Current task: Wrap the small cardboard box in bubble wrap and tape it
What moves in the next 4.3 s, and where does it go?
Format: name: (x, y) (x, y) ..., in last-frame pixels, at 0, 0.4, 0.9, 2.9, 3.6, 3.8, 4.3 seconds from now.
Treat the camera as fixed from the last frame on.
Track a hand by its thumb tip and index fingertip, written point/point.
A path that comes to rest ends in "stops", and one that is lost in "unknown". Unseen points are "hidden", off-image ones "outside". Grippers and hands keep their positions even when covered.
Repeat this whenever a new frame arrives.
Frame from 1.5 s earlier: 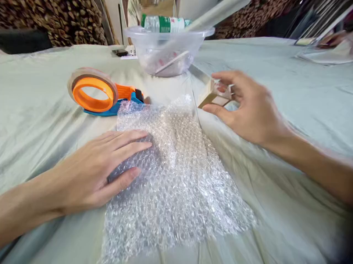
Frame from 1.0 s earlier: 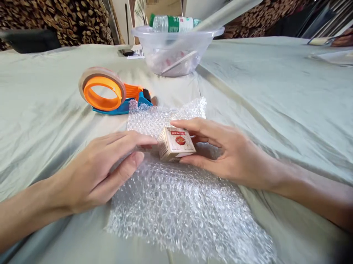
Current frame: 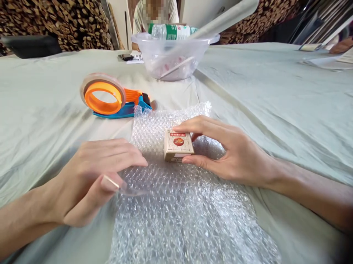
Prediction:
sheet of bubble wrap: (182, 191) (182, 191) (182, 191) (193, 179) (205, 188) (205, 187) (207, 184)
strip of clear tape: (121, 188) (110, 151) (92, 140) (56, 162) hidden (152, 243) (158, 245)
left hand: (132, 174)/(158, 155) (95, 136)/(131, 136) (94, 125)/(143, 133) (50, 133)/(143, 126) (142, 215)/(180, 143) (165, 239)/(200, 157) (161, 233)/(201, 161)
right hand: (179, 157)/(172, 133) (211, 122)/(187, 116) (204, 123)/(197, 115) (194, 181)/(179, 162) (197, 173)/(190, 161) (202, 160)/(187, 158) (203, 156)/(184, 149)

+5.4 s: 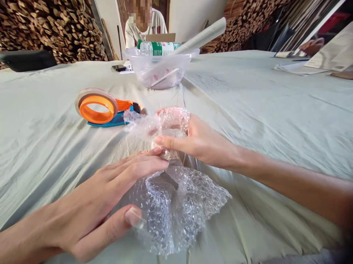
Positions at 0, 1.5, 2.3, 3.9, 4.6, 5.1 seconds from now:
sheet of bubble wrap: (171, 176) (176, 181) (176, 181) (164, 147) (162, 155) (166, 152)
strip of clear tape: (139, 224) (128, 194) (125, 172) (122, 197) (138, 200) (132, 202)
left hand: (145, 213)/(174, 164) (122, 186)/(137, 134) (118, 163)/(145, 133) (113, 188)/(142, 150) (136, 204)/(172, 162) (120, 191)/(144, 175)
right hand: (151, 142)/(155, 135) (178, 137)/(166, 146) (180, 151)/(148, 137) (174, 154)/(171, 123) (168, 175)/(162, 150) (164, 145)/(169, 143)

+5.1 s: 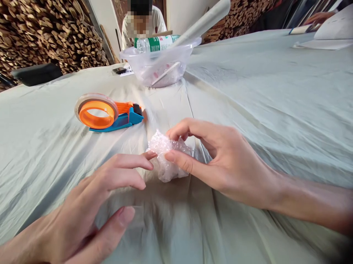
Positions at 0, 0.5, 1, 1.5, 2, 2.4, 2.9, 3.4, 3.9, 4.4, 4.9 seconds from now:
strip of clear tape: (132, 218) (123, 168) (123, 151) (123, 146) (116, 141) (123, 151) (128, 154) (126, 153) (132, 156) (134, 188) (132, 173)
left hand: (120, 204)/(144, 186) (118, 155)/(112, 150) (120, 144)/(121, 142) (122, 141)/(119, 134) (117, 143)/(109, 130) (122, 151)/(117, 142) (124, 153)/(133, 146) (125, 159)/(135, 140) (128, 160)/(138, 147) (134, 175)/(134, 152) (128, 166)/(118, 168)
right hand: (165, 150)/(171, 147) (172, 146)/(171, 149) (172, 154)/(165, 158) (171, 153)/(162, 153) (173, 155)/(163, 154) (171, 154)/(162, 156) (172, 153)/(161, 153) (172, 155)/(163, 157) (173, 155)/(162, 152) (171, 155)/(160, 150) (171, 152)/(157, 140)

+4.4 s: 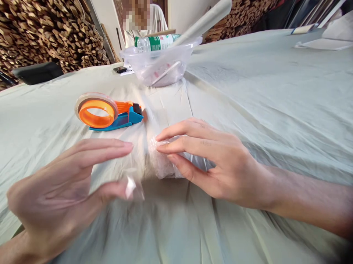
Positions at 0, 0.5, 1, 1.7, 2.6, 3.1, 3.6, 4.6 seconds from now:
strip of clear tape: (132, 187) (131, 172) (137, 172) (155, 194) (148, 163) (155, 150) (164, 150) (168, 153)
left hand: (133, 175)/(133, 151) (127, 165)/(117, 167) (129, 172)/(124, 178) (125, 205)/(160, 205) unknown
right hand: (170, 155)/(159, 150) (170, 152)/(156, 140) (170, 157)/(152, 151) (149, 189)/(152, 169) (162, 142)/(163, 155) (164, 133)/(165, 147) (165, 123)/(165, 141) (157, 135)/(165, 134)

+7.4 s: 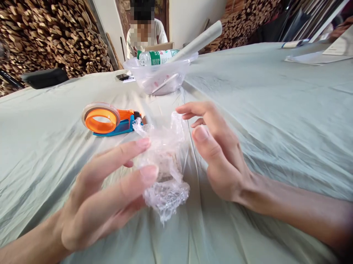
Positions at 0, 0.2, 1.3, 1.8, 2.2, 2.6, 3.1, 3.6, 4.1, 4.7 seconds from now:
sheet of bubble wrap: (164, 167) (161, 165) (150, 163) (148, 164) (154, 166) (156, 169) (157, 171) (159, 176) (157, 174) (157, 177)
left hand: (148, 197)/(144, 179) (151, 174)/(139, 176) (133, 166)/(112, 120) (100, 133)/(89, 112) (111, 136)/(96, 116) (116, 142)/(128, 134) (131, 153)/(130, 149) (138, 164)/(147, 165) (136, 176)/(152, 177) (142, 169)/(140, 165)
right hand: (193, 124)/(176, 114) (187, 116)/(174, 125) (158, 166)/(161, 159) (160, 168)/(162, 157) (166, 168)/(171, 163) (161, 171)/(161, 158) (159, 168)/(164, 170) (166, 161)/(171, 169) (160, 177)/(166, 178) (159, 169)/(159, 179)

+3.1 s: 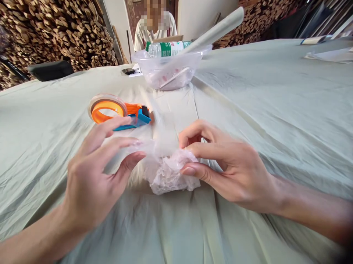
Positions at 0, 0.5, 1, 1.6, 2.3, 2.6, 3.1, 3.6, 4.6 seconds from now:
sheet of bubble wrap: (171, 170) (175, 176) (171, 174) (171, 177) (166, 176) (163, 174) (175, 176) (172, 178) (177, 177)
strip of clear tape: hidden hidden hidden hidden hidden (133, 134) hidden (172, 194) (165, 172)
left hand: (142, 150)/(139, 145) (150, 162)/(160, 163) (147, 175)/(165, 176) (153, 167)/(151, 162) (143, 161)/(143, 141) (128, 139)/(115, 120) (171, 187)/(178, 129) (161, 171)/(188, 156) (162, 162)/(150, 181)
right hand: (176, 168)/(180, 170) (183, 160)/(189, 169) (176, 178)/(181, 179) (174, 169)/(174, 180) (174, 181)/(164, 175) (175, 178)/(165, 175) (173, 174)/(168, 178) (175, 173)/(169, 171) (175, 175)/(176, 161)

